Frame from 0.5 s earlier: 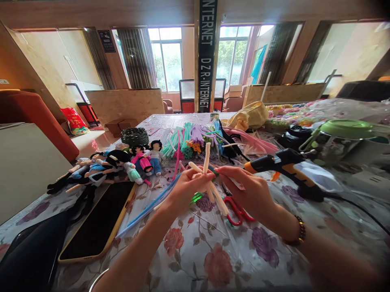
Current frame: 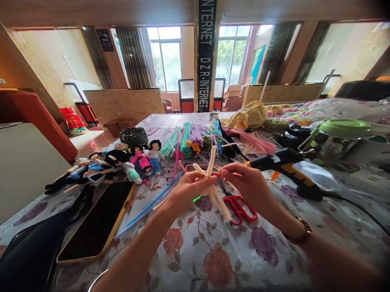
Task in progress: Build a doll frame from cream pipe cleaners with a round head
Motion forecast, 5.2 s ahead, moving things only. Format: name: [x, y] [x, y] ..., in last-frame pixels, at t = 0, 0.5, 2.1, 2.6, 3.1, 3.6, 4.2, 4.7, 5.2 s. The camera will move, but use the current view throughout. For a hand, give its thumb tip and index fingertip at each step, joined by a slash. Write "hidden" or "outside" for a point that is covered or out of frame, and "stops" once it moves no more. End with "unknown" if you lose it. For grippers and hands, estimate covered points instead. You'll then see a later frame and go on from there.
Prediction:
cream pipe cleaner doll frame with round head: [208, 179] [211, 181] [196, 173] [199, 172] [201, 173] stops
black and orange hot glue gun: [280, 161] [280, 161] hidden [282, 143] [265, 153] stops
left hand: [218, 177]/[221, 177] [221, 178]/[222, 177] [196, 159]/[201, 169] [196, 160]/[201, 170] [201, 163]/[206, 173] [204, 163]/[207, 174] stops

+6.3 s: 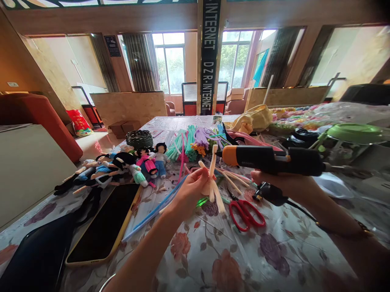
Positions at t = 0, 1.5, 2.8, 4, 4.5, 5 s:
black and orange hot glue gun: hidden [268, 161] [267, 163] [263, 165] [261, 167] [259, 169]

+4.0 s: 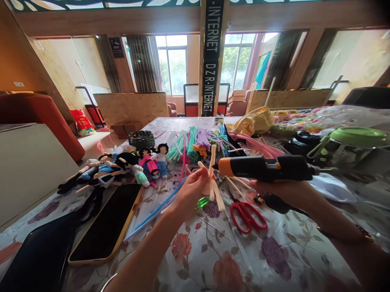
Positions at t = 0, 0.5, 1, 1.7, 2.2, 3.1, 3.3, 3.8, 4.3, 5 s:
cream pipe cleaner doll frame with round head: [210, 178] [210, 177] [209, 176] [208, 177] [207, 174] [199, 174] [200, 174] [200, 174] [200, 175] [198, 172]
black and orange hot glue gun: [265, 168] [263, 170] [261, 171] [259, 173] [260, 172] [255, 175] [254, 176] stops
left hand: [212, 169]/[215, 177] [211, 168]/[215, 176] [211, 167]/[213, 175] [209, 167]/[213, 172] [206, 165]/[202, 170] [198, 160]/[196, 164] [198, 162]/[196, 163] [197, 162]/[195, 164] [197, 161]/[195, 163] [194, 159]/[192, 163]

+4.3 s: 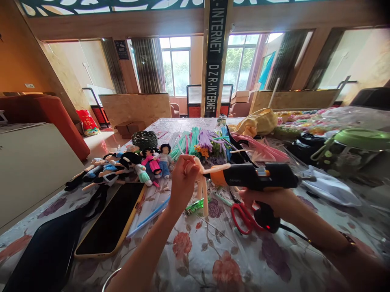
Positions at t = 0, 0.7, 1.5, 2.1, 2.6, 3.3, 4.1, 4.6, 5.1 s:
cream pipe cleaner doll frame with round head: [201, 174] [199, 172] [197, 171] [194, 170] [192, 169] [189, 168] [188, 167] stops
black and orange hot glue gun: [254, 177] [251, 178] [248, 181] [246, 183] [244, 186] [242, 188] [242, 190] [242, 188] [246, 185]
left hand: [199, 161]/[197, 163] [196, 159]/[193, 163] [192, 158]/[190, 163] [188, 157]/[187, 163] unknown
right hand: [241, 193]/[250, 202] [241, 196]/[251, 205] [241, 198]/[250, 206] [241, 201]/[248, 207] [242, 204]/[250, 210] [243, 208]/[254, 220] [244, 210]/[252, 221] [242, 207]/[249, 213] [239, 203]/[245, 205]

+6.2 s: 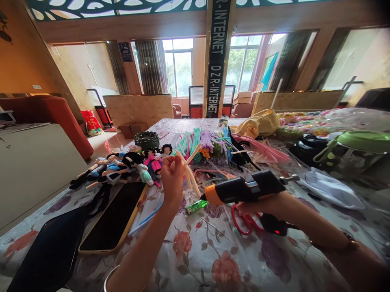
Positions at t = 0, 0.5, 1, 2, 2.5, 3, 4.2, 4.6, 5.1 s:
cream pipe cleaner doll frame with round head: [186, 166] [184, 165] [186, 163] [186, 164] [193, 164] [200, 168] [204, 171] stops
black and orange hot glue gun: [245, 189] [264, 171] [308, 160] [307, 170] stops
folded cream pipe cleaner: hidden [245, 184] [245, 184] [245, 184] [245, 184] [241, 181] [250, 171] [252, 179] [250, 181]
left hand: [179, 154]/[178, 162] [177, 153]/[175, 161] [183, 155]/[177, 160] [180, 154]/[178, 160] [192, 156]/[189, 163] [198, 160]/[203, 169] [201, 160]/[205, 172] [203, 161]/[207, 173] [200, 159]/[209, 174]
right hand: [241, 209]/[245, 211] [248, 194]/[252, 194] [288, 178]/[285, 171] unknown

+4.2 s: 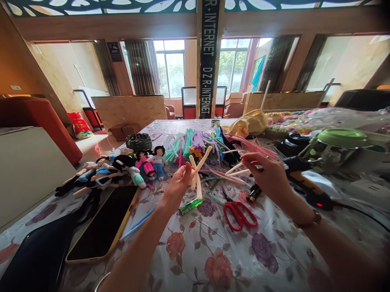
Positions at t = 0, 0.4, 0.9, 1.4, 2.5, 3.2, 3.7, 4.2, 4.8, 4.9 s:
cream pipe cleaner doll frame with round head: [196, 171] [196, 172] [197, 172] [198, 172] [203, 174] [203, 170] [207, 173] [210, 176] stops
folded cream pipe cleaner: [235, 170] [238, 178] [236, 179] [237, 180] [242, 181] [237, 162] [230, 165] [227, 168] [230, 167] [230, 167]
left hand: [192, 161]/[196, 172] [194, 162]/[199, 173] [191, 160]/[201, 175] [190, 161]/[199, 173] [204, 174]/[200, 168] [208, 173]/[200, 166] [212, 178]/[202, 170] [217, 184]/[206, 171] stops
right hand: [245, 161]/[241, 160] [245, 169]/[233, 162] [236, 171]/[233, 168] [235, 176]/[236, 179] [240, 185]/[237, 187] [235, 171]/[232, 171] [231, 175]/[226, 175] [230, 176]/[224, 177] [231, 172]/[230, 175] [235, 167]/[234, 173]

